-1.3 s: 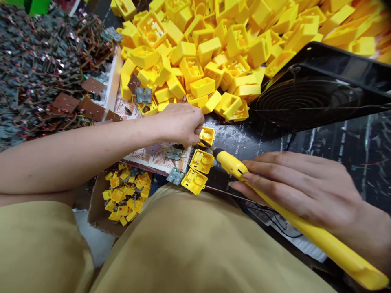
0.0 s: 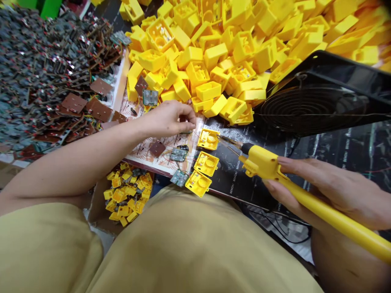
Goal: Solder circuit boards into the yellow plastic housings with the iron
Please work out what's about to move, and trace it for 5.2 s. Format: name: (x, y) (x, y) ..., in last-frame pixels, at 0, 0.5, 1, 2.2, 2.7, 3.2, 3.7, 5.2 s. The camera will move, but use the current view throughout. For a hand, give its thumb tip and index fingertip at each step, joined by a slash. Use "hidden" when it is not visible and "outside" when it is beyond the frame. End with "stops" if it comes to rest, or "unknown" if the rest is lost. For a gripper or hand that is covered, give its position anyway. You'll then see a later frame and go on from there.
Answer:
yellow soldering iron: (280, 176) (283, 173) (283, 172) (261, 183) (258, 182) (313, 160) (280, 87) (333, 194)
yellow plastic housing: hidden hidden hidden hidden hidden hidden (240, 114) (233, 159)
left hand: (195, 127)/(195, 128) (199, 130)/(204, 130) (200, 130)/(200, 131) (202, 129)/(202, 131) (203, 129)/(203, 133) (202, 130)/(202, 133) (191, 121)/(194, 125) (225, 152)/(223, 151)
right hand: (270, 180)/(272, 160) (270, 169)/(278, 149) (264, 171)/(296, 146) (245, 178)/(256, 180) (243, 181)/(255, 182) (262, 163)/(278, 128) (237, 127)/(247, 106) (277, 186)/(284, 184)

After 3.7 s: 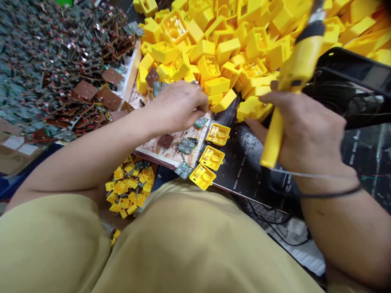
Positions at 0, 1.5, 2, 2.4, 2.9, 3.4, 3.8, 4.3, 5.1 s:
yellow soldering iron: (293, 81) (341, 189) (285, 150) (261, 150) (338, 192) (310, 218) (295, 217) (304, 218) (322, 216)
yellow plastic housing: (249, 110) (237, 155) (250, 149) (239, 155) (235, 156) stops
left hand: (199, 114)/(202, 119) (231, 147)/(229, 147) (211, 122)/(210, 123) (214, 133)/(211, 134) (225, 144)/(221, 145) (226, 146)/(220, 146) stops
right hand: (246, 121)/(258, 101) (283, 181)/(291, 178) (248, 165)/(260, 154) (243, 167)/(241, 151) (285, 193)/(293, 178) (293, 217)/(305, 209) (275, 211)/(285, 214) (287, 214)/(297, 218) (313, 217)/(321, 204)

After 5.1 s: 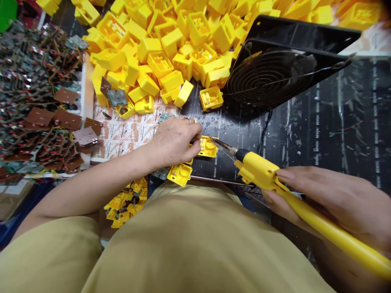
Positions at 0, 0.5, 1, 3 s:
yellow soldering iron: (278, 187) (277, 187) (283, 165) hidden
left hand: (195, 140)/(193, 141) (196, 144)/(192, 147) (195, 147)/(192, 148) (193, 149)/(187, 149)
right hand: (274, 189)/(273, 176) (273, 190)/(278, 163) (251, 179)/(244, 163) unknown

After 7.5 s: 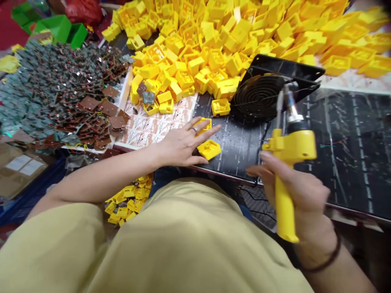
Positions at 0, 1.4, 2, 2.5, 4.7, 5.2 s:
yellow soldering iron: hidden (236, 136) (230, 132) (219, 125) (245, 160) (237, 165)
yellow plastic housing: (205, 125) (186, 138) (193, 145) stops
yellow plastic housing: (209, 149) (203, 142) (213, 146) (207, 140) (214, 145) (214, 145)
yellow plastic housing: hidden (220, 146) (223, 146) hidden (232, 144) (232, 144)
grey-green circuit board with wires: (148, 98) (148, 98) (146, 97) (163, 99) hidden hidden
left hand: (204, 154)/(214, 124) (185, 145)/(191, 129) (151, 101)/(144, 97) (162, 102)/(166, 96) (183, 145)/(183, 147) (183, 145)/(181, 148)

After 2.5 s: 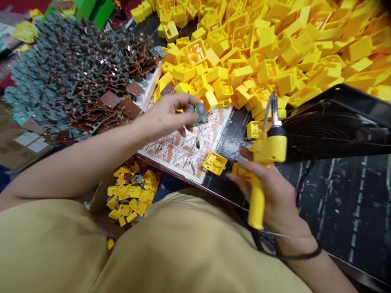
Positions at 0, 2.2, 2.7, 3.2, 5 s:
yellow soldering iron: (264, 161) (303, 226) (291, 229) (283, 230) hidden
yellow plastic housing: (241, 171) (249, 175) stops
grey-green circuit board with wires: (200, 114) hidden hidden hidden (202, 157)
left hand: (197, 117)/(202, 108) (208, 167)/(206, 169) (208, 167)/(204, 169) (210, 166)/(205, 168) (210, 160)/(207, 162)
right hand: (233, 175)/(235, 166) (286, 224)/(297, 216) (281, 228)/(284, 226) (273, 233)/(277, 232) unknown

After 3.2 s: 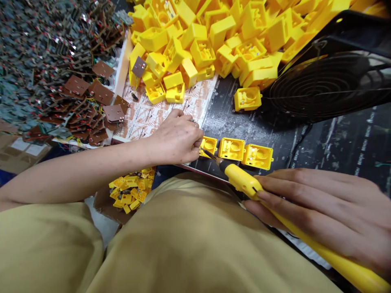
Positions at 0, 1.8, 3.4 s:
yellow soldering iron: (263, 199) hidden (252, 140)
left hand: (195, 145)/(191, 148) (194, 138)/(192, 141) (131, 74)/(128, 68)

